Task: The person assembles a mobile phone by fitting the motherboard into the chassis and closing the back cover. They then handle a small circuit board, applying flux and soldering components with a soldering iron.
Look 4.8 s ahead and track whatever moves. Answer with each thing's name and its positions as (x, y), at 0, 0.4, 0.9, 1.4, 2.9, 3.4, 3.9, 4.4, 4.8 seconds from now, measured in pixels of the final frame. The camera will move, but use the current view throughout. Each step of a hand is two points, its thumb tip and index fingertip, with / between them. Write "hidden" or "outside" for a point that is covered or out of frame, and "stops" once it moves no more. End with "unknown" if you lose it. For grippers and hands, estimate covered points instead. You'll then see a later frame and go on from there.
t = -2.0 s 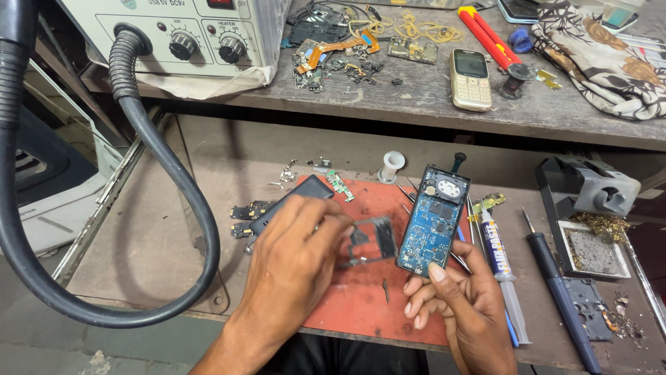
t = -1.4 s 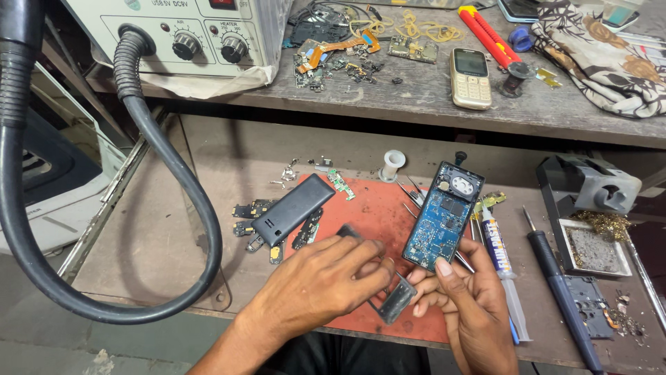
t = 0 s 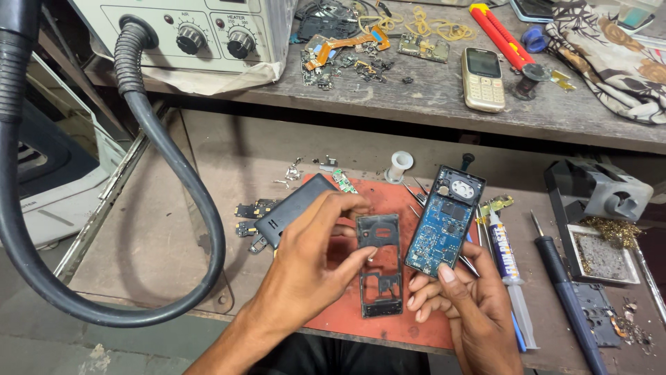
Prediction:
phone body with blue motherboard: (445, 223) (440, 222) (437, 218) (443, 213) (383, 248) (397, 238) (411, 230) stops
black plastic phone chassis frame: (380, 265) (378, 265) (371, 249) (331, 224) (327, 248) (344, 253) (365, 263) (374, 275) (367, 270)
left hand: (369, 253)/(363, 205) (366, 253)/(366, 219) (357, 234)/(356, 198) (320, 210)/(314, 173) (313, 212)/(306, 185) (332, 222)/(334, 200) (368, 243)/(360, 205) (376, 255)/(371, 216) (362, 253)/(356, 211)
right hand: (448, 269)/(444, 244) (448, 269)/(438, 241) (443, 272)/(441, 235) (451, 270)/(451, 230) (423, 296)/(405, 258) (430, 287)/(414, 249) (437, 280)/(421, 245) stops

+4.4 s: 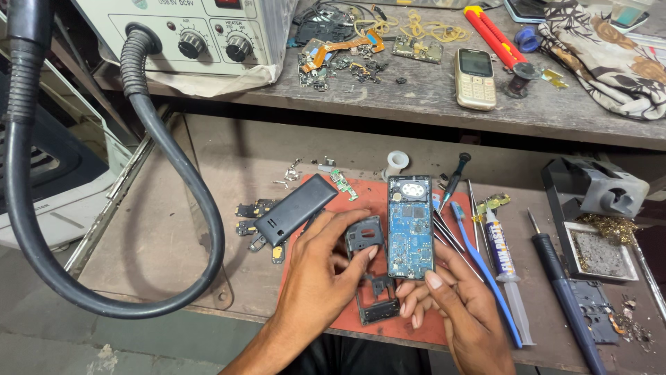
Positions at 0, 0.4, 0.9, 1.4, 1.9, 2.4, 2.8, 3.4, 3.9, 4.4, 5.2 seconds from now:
black plastic phone chassis frame: (371, 270) (365, 265) (384, 245) (401, 234) (401, 229) (402, 228) (399, 229) stops
left hand: (374, 250)/(369, 213) (360, 248)/(355, 207) (382, 227)/(376, 179) (403, 212)/(401, 170) (400, 210)/(401, 167) (404, 207)/(398, 166) (400, 207)/(397, 169) (399, 209)/(396, 172) (399, 206)/(396, 170) (398, 210)/(395, 178) (399, 209)/(395, 179)
right hand: (434, 275)/(419, 243) (434, 275)/(420, 241) (428, 280)/(415, 242) (433, 279)/(421, 239) (437, 275)/(422, 239) (453, 268)/(417, 241) (448, 270)/(419, 240) (439, 272)/(416, 240) (440, 270)/(416, 239) (442, 268)/(419, 239) (445, 268)/(420, 239)

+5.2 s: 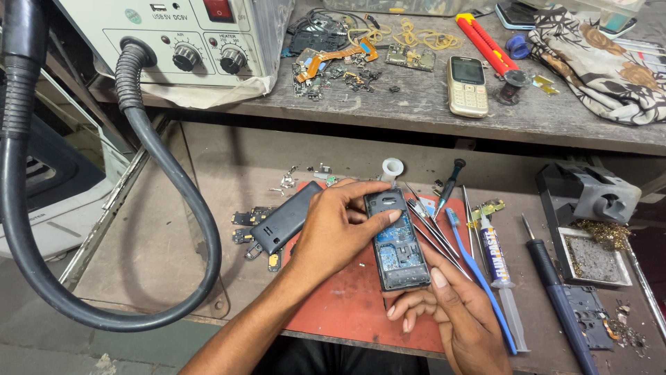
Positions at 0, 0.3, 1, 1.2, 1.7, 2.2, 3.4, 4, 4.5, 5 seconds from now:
phone body with blue motherboard: (396, 240) (396, 238) (395, 239) (394, 239) (397, 238) (395, 236) (395, 236) (384, 250) (356, 262) (387, 256)
black plastic phone chassis frame: (396, 240) (396, 238) (395, 239) (394, 239) (397, 238) (395, 236) (395, 236) (384, 250) (356, 262) (387, 256)
left hand: (395, 216)/(390, 185) (394, 214)/(390, 183) (394, 215)/(391, 183) (394, 214)/(392, 182) (395, 215)/(391, 181) (376, 200)/(380, 175) (376, 198)/(387, 186) (389, 216)/(399, 199) (367, 221)/(376, 213) (392, 223)/(400, 213)
right hand: (442, 273)/(418, 245) (441, 274)/(415, 244) (436, 278)/(416, 245) (430, 278)/(413, 245) (428, 279)/(419, 242) (424, 281)/(420, 239) (417, 283)/(416, 241) (414, 233)/(402, 213) (383, 238)/(364, 229) (414, 225)/(397, 205)

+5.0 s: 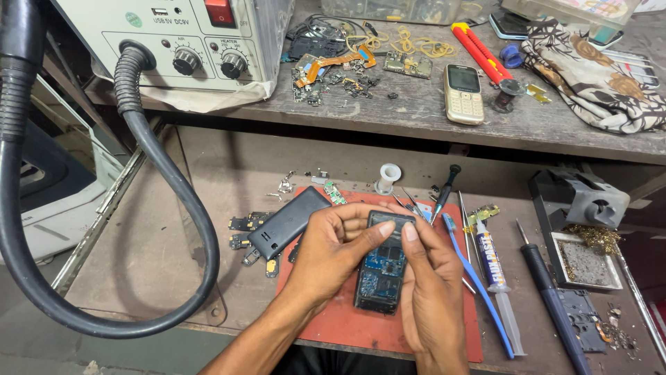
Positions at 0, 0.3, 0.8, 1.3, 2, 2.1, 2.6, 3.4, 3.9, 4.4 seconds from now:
phone body with blue motherboard: (384, 262) (395, 257) (390, 246) (396, 236) (402, 247) (399, 246) (398, 247) (400, 242) (401, 248) (401, 249)
black plastic phone chassis frame: (384, 262) (395, 257) (390, 246) (396, 236) (402, 247) (399, 246) (398, 247) (400, 242) (401, 248) (401, 249)
left hand: (389, 229)/(396, 219) (398, 235)/(403, 215) (381, 212)/(389, 200) (374, 219)/(374, 185) (401, 234)/(390, 227) (401, 235)/(390, 229) (398, 235)/(386, 230) (394, 234)/(391, 226) (415, 247)/(410, 225) (413, 244)/(407, 231)
right hand: (410, 232)/(393, 212) (420, 233)/(410, 208) (407, 236)/(404, 209) (419, 241)/(424, 223) (424, 239)/(427, 227) (421, 239)/(423, 228) (421, 241)/(421, 232) (442, 242)/(446, 219) (432, 248)/(439, 222) (427, 252)/(441, 223)

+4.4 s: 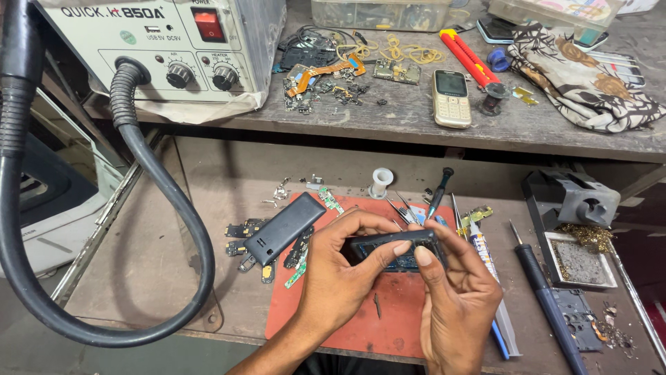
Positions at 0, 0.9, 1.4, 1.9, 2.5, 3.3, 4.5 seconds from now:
phone body with blue motherboard: (393, 252) (404, 257) (402, 257) (400, 256) (404, 265) (410, 246) (403, 255)
black plastic phone chassis frame: (393, 252) (404, 257) (402, 257) (400, 256) (404, 265) (410, 246) (403, 255)
left hand: (404, 247)/(398, 234) (406, 257)/(417, 232) (404, 258)/(412, 230) (403, 266)/(410, 239) (391, 280)/(401, 247) (355, 236)/(358, 212) (392, 240)/(397, 233)
right hand: (420, 255)/(433, 226) (423, 265)/(438, 238) (423, 264)/(437, 240) (420, 271)/(435, 249) (412, 280)/(429, 262) (425, 268)/(446, 246) (448, 256)/(445, 232)

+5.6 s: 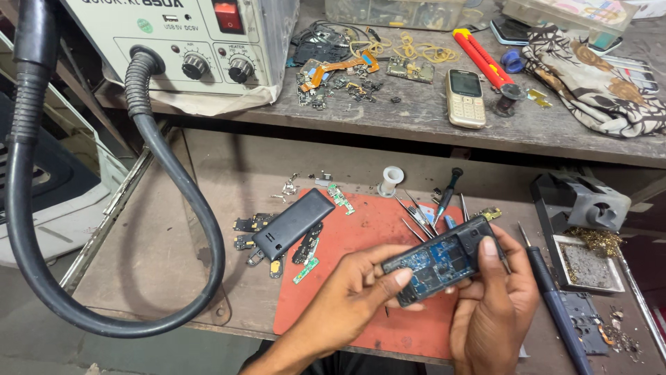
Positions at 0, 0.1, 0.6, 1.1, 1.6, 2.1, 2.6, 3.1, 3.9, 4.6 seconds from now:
phone body with blue motherboard: (440, 261) (443, 259) (442, 254) (456, 251) (461, 238) (447, 239) (449, 241) (486, 253) (420, 247) (396, 238)
black plastic phone chassis frame: (440, 261) (443, 259) (442, 254) (456, 251) (461, 238) (447, 239) (449, 241) (486, 253) (420, 247) (396, 238)
black phone back cover: (293, 224) (293, 224) (293, 224) (293, 224) (289, 221) (291, 220) (319, 223) (270, 217) (352, 244) (379, 248)
left hand: (409, 271)/(430, 251) (412, 272)/(430, 255) (411, 272)/(425, 250) (344, 236)/(348, 235) (289, 238)/(284, 191) (296, 226)/(290, 194) (294, 228)/(305, 218) (288, 221)/(266, 184) (349, 243)/(358, 190) (393, 244)/(383, 196)
right hand: (490, 245)/(484, 227) (493, 244)/(482, 227) (486, 245)/(476, 232) (481, 251)/(477, 233) (459, 260)/(480, 223) (444, 259)/(464, 226) (452, 257)/(469, 224) (508, 256)/(521, 239) (430, 260)/(443, 227) (398, 263)/(406, 226)

